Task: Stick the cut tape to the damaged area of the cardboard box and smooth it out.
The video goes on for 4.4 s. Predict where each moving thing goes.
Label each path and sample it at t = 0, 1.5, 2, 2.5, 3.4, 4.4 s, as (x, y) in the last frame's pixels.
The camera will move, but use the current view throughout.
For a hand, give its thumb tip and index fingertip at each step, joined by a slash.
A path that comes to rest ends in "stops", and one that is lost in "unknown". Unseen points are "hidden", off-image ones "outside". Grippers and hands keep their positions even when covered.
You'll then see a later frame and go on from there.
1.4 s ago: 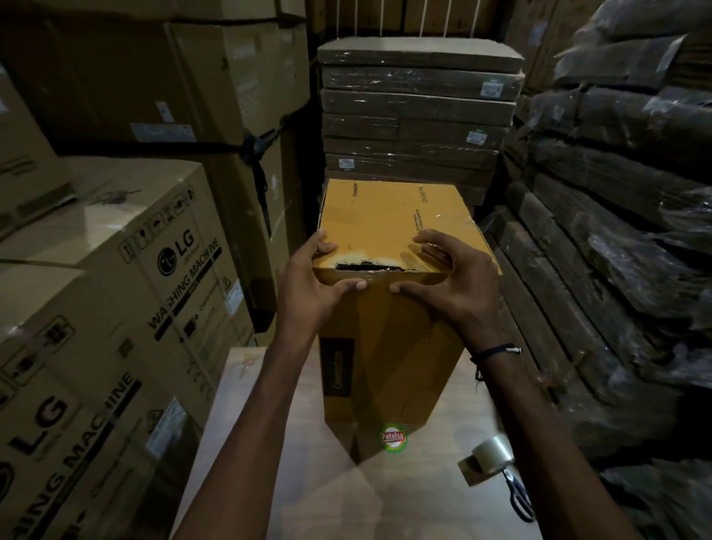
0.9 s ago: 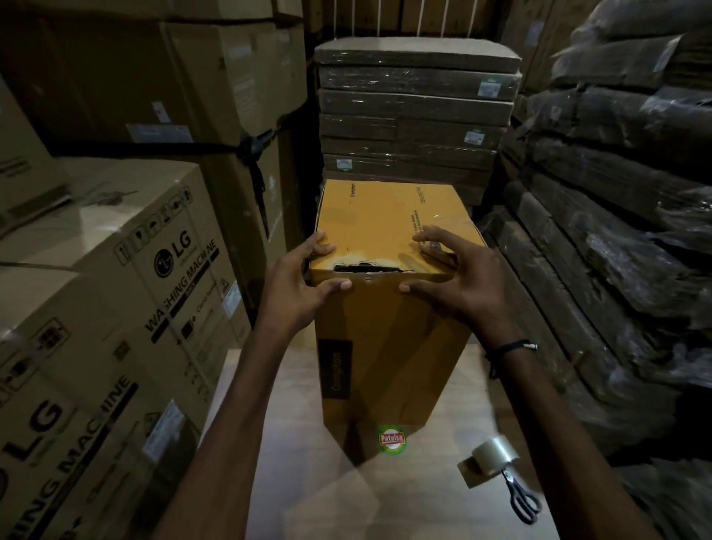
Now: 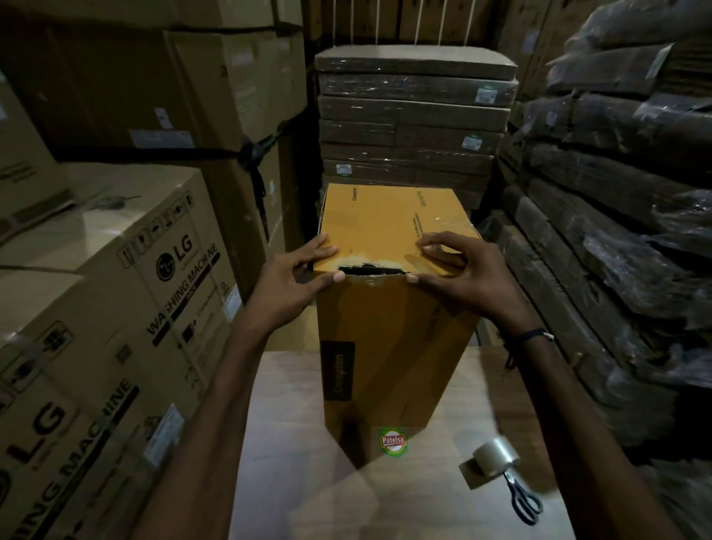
left hand: (340, 278)/(335, 243) (375, 254)/(358, 238) (360, 258)/(355, 232) (341, 248)/(358, 239) (327, 246)/(342, 240) (328, 260)/(331, 250)
right hand: (411, 280)/(417, 244) (380, 248)/(404, 235) (381, 250)/(402, 237) (401, 245)/(411, 237) (414, 249)/(411, 242) (413, 270)/(414, 253)

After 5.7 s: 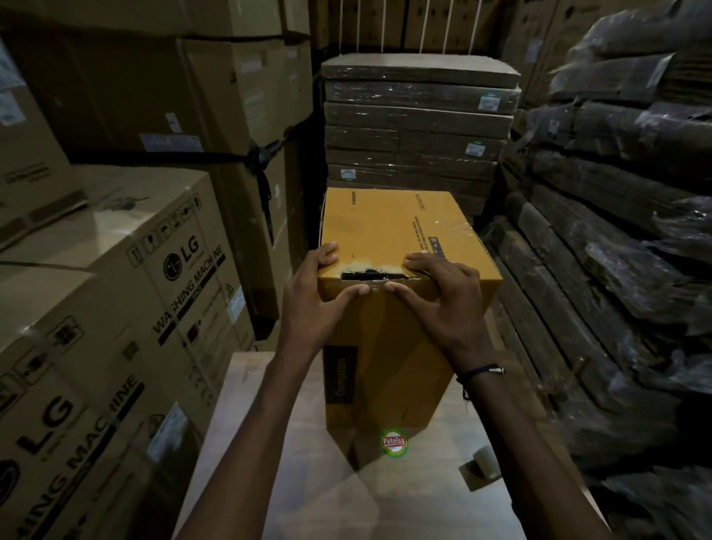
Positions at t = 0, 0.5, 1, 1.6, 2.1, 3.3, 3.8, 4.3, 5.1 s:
left hand: (367, 284)/(331, 242) (369, 284)/(344, 253) (370, 278)/(345, 260) (361, 278)/(344, 258) (356, 287)/(345, 258) (331, 280)/(343, 255) (327, 276)/(343, 256) (334, 256)/(345, 251) (356, 244)/(352, 230)
right hand: (393, 286)/(409, 265) (392, 283)/(405, 260) (395, 277)/(411, 263) (401, 277)/(410, 263) (404, 282)/(410, 263) (421, 283)/(410, 261) (430, 281)/(410, 259) (419, 258)/(408, 256) (393, 244)/(399, 232)

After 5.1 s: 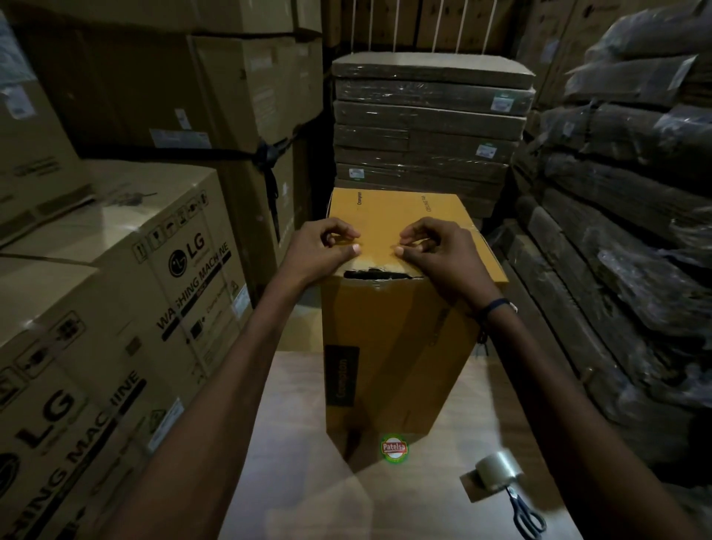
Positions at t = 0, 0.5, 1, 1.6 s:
left hand: (360, 246)/(356, 232) (365, 253)/(358, 234) (341, 241)/(352, 239) (340, 258)/(346, 243)
right hand: (398, 248)/(404, 236) (401, 252)/(406, 241) (421, 248)/(421, 253) (442, 290)/(445, 267)

